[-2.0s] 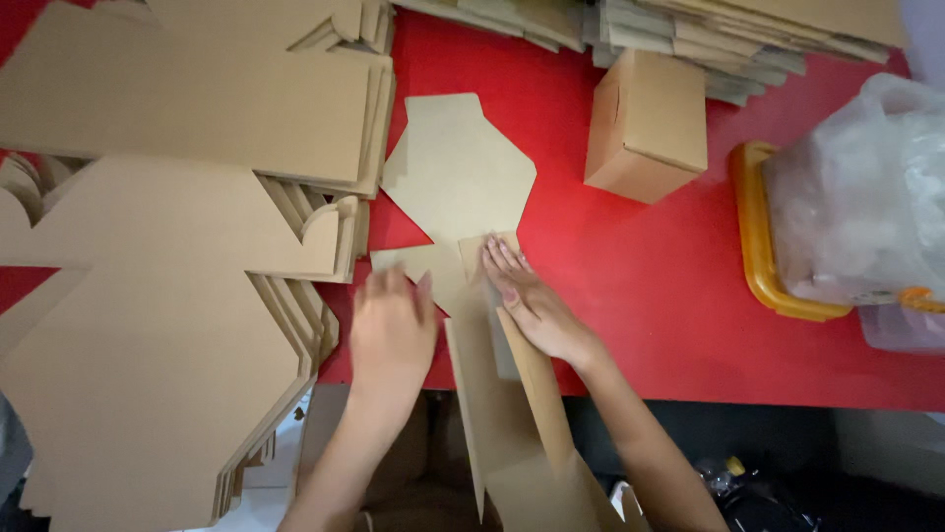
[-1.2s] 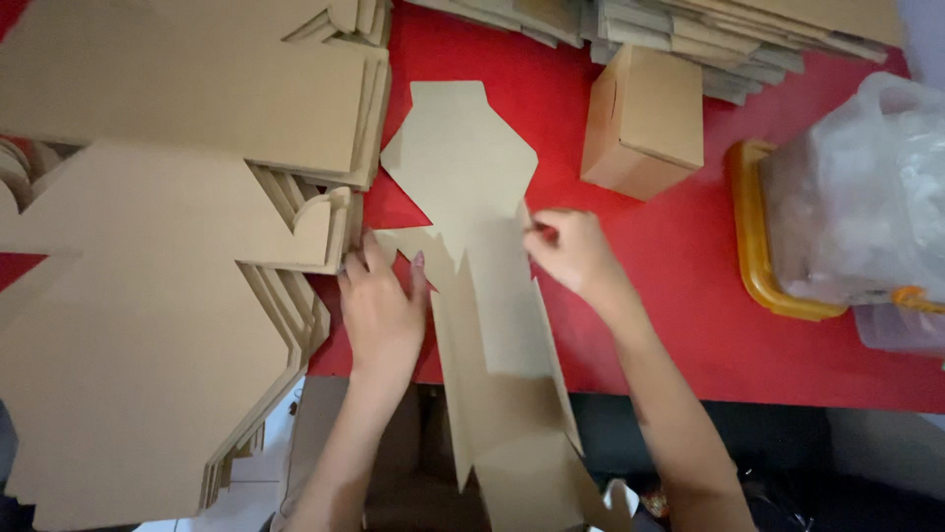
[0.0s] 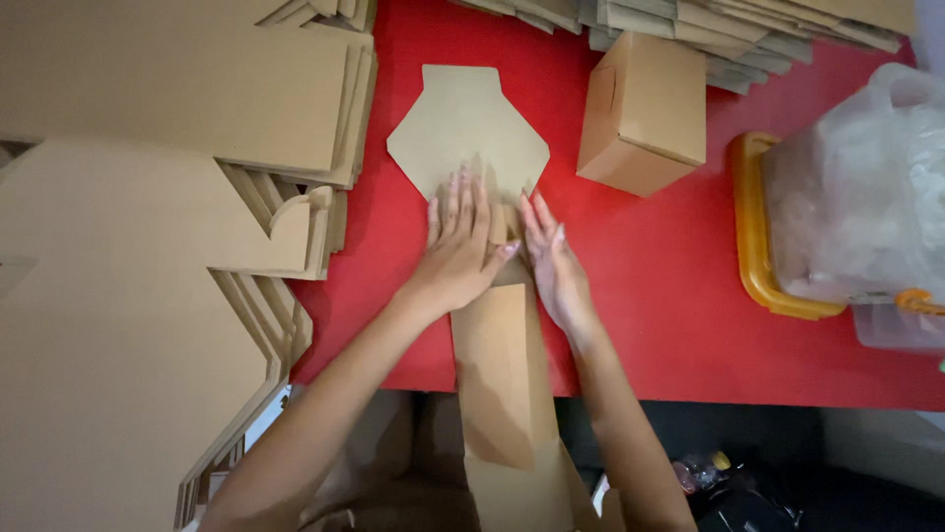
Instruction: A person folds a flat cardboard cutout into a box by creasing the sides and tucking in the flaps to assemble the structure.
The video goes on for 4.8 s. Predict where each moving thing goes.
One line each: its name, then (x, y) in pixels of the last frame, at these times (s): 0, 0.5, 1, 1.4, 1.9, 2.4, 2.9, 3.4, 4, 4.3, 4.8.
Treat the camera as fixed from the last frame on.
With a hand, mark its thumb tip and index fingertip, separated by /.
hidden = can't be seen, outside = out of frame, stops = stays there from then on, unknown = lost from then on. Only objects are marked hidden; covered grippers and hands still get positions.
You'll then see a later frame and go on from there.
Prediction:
brown cardboard box cutout: (495, 318) (489, 303) (487, 298) (488, 298) (475, 299) (475, 282) (488, 267) (483, 255) (482, 264) (482, 259) (479, 248)
left hand: (520, 246)/(483, 183) (464, 174)/(476, 150) (525, 214)/(518, 161) (430, 140)/(403, 109) (439, 139)/(421, 91) (470, 136)/(481, 98) (494, 121)/(489, 87) (494, 127)/(483, 79) (468, 92)/(454, 45) (473, 94)/(446, 46) (440, 52)/(432, 55)
right hand: (561, 227)/(537, 190) (495, 251)/(484, 227) (545, 221)/(549, 199) (510, 173)/(572, 125) (509, 158)/(576, 133) (532, 120)/(541, 105) (541, 71)/(541, 57) (480, 76)/(488, 53) (491, 90)/(496, 54) (478, 88)/(498, 58) (516, 52)/(532, 53)

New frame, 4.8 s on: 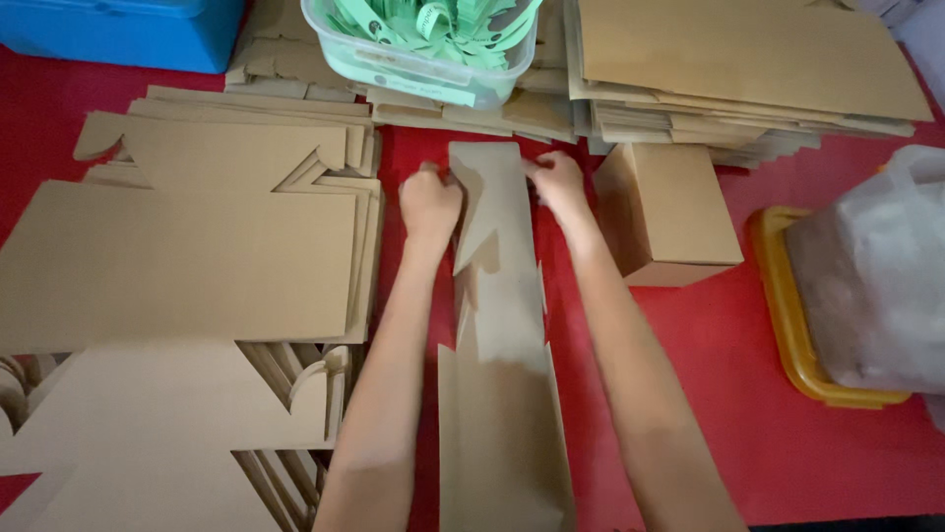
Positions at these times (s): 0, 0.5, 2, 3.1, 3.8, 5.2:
brown cardboard box cutout: (499, 355) (489, 378) (507, 419) (461, 488) (458, 406) (475, 419)
left hand: (444, 178)/(437, 179) (470, 179)/(467, 169) (442, 127)/(429, 107) outside/(487, 467) (492, 415)/(489, 411) (548, 448)/(535, 408)
right hand: (517, 165)/(533, 160) (513, 188)/(521, 180) (533, 397)/(566, 307) (546, 401)/(533, 387) (520, 345)/(499, 343) (552, 414)/(556, 421)

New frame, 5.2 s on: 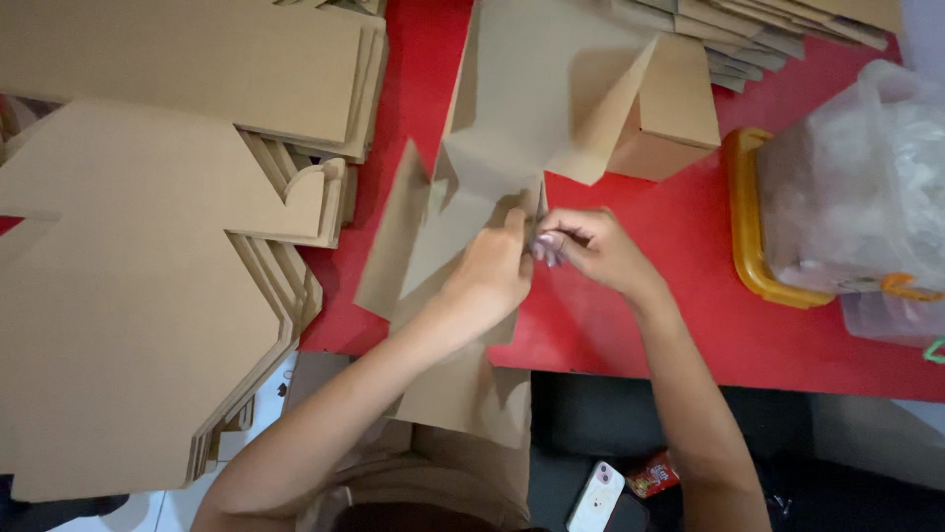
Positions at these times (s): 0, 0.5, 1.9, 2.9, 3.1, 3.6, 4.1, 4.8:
brown cardboard box cutout: (465, 236) (467, 258) (468, 295) (471, 284) (469, 285) (457, 294) (478, 250) (502, 240)
left hand: (531, 263)/(522, 234) (418, 267)/(366, 218) (398, 279)/(415, 275) (397, 281)/(405, 251) (399, 286)/(407, 256) (402, 285)/(392, 247) (399, 254)/(402, 233) (541, 218)/(558, 217)
right hand: (538, 236)/(540, 244) (515, 272)/(531, 258) (426, 184)/(414, 180) (434, 188)/(428, 199) (438, 189)/(430, 197) (392, 254)/(399, 244) (519, 412)/(530, 367) (569, 385)/(580, 333)

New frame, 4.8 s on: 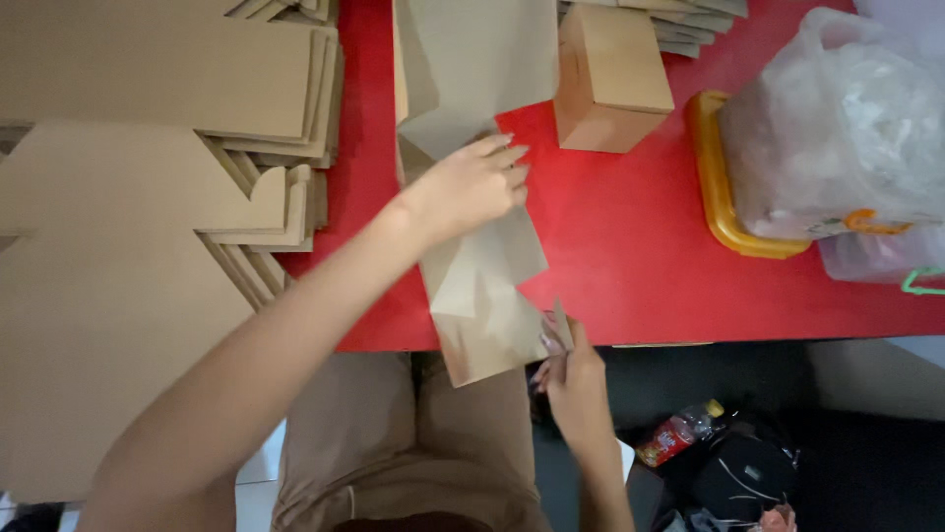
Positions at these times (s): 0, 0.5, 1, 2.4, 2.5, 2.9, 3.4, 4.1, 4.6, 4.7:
brown cardboard box cutout: (472, 222) (456, 200) (453, 214) (482, 227) (484, 229) (483, 228) (485, 227) (487, 225) (487, 228) (479, 227)
left hand: (506, 195)/(522, 192) (489, 178)/(486, 180) (496, 210)/(486, 212) (513, 213)/(499, 226) (514, 214)/(499, 229) (511, 219)/(501, 232) (505, 205)/(495, 223) (511, 194)/(499, 219) (513, 188)/(505, 211) (513, 199)/(512, 207)
right hand: (554, 354)/(559, 303) (597, 219)/(597, 230) (579, 327)/(595, 314) (552, 236)/(549, 242) (556, 227)/(550, 240) (551, 232)/(544, 233) (550, 233)/(540, 238) (555, 219)/(541, 223) (528, 232)/(528, 236) (535, 249)/(539, 248)

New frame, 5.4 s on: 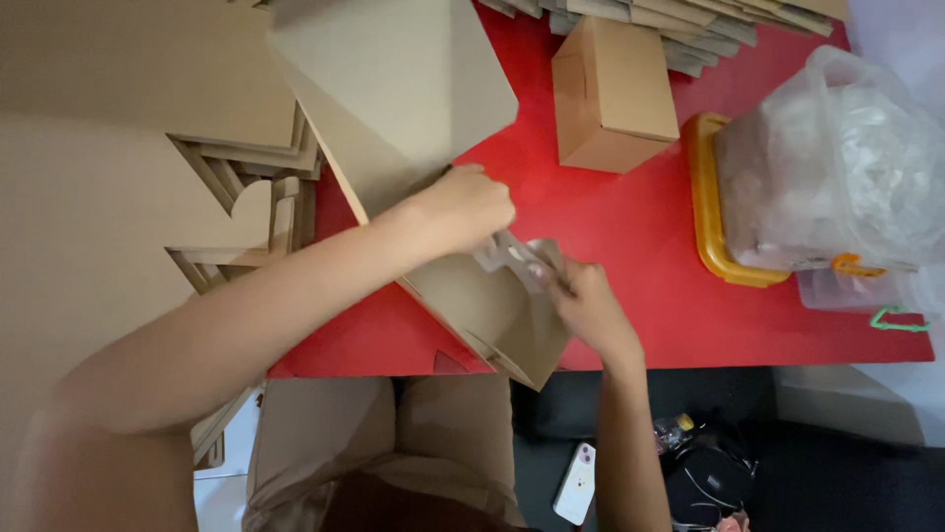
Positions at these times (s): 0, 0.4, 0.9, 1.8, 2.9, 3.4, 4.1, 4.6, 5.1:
brown cardboard box cutout: (458, 244) (462, 247) (463, 252) (478, 237) (508, 250) (507, 249) (490, 236) (464, 270) (503, 251)
left hand: (496, 256)/(490, 226) (487, 204)/(486, 227) (492, 213)/(490, 233) (507, 322)/(521, 267) (475, 309)/(473, 305) (481, 303)/(480, 310) (472, 309)/(475, 299) (450, 351)/(404, 314) (443, 343)/(439, 305)
right hand: (548, 271)/(550, 292) (535, 240)/(530, 266) (549, 240)/(542, 259) (563, 251)/(561, 211) (557, 320)/(554, 326) (556, 311)/(547, 311) (510, 318)/(528, 263) (530, 151)/(542, 83) (585, 289)/(607, 238)

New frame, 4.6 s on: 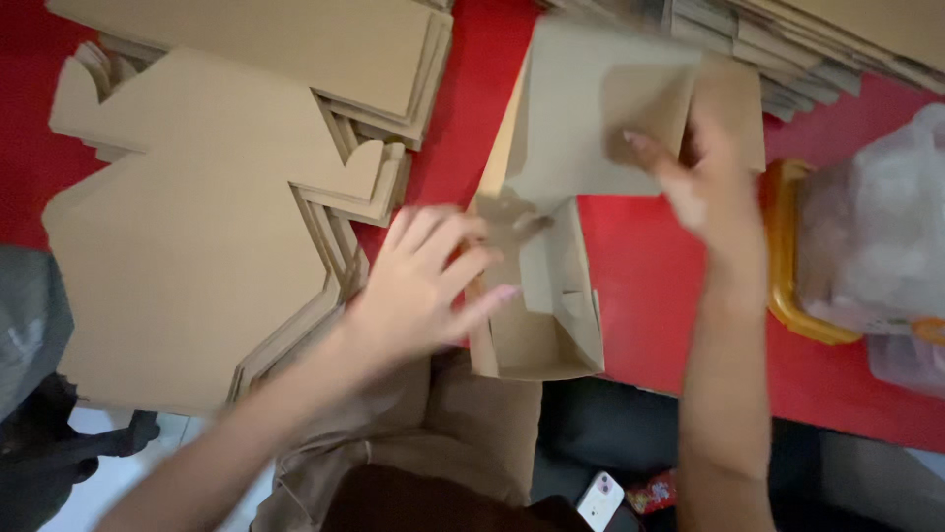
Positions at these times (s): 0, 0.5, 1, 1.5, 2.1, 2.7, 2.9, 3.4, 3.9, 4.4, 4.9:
brown cardboard box cutout: (546, 244) (581, 237) (564, 228) (564, 233) (561, 202) (561, 186) (562, 189) (571, 194) (570, 197) (568, 230) (571, 345)
left hand: (525, 310)/(488, 271) (509, 313)/(511, 277) (524, 288)/(508, 282) (529, 249)/(504, 255) (500, 216)/(496, 206) (480, 161)/(492, 159) (483, 167)/(490, 164) (491, 200)/(509, 156) (516, 224)/(524, 181) (493, 244)/(511, 211) (509, 380)/(503, 268)
right hand: (632, 140)/(655, 80) (654, 287)/(685, 241) (585, 292)/(598, 226) (588, 258)/(605, 196) (577, 256)/(575, 216) (573, 262)/(580, 217) (574, 261)/(583, 218) (570, 261)/(580, 218) (580, 254)/(580, 223) (578, 227)/(599, 188) (591, 373)/(607, 308)

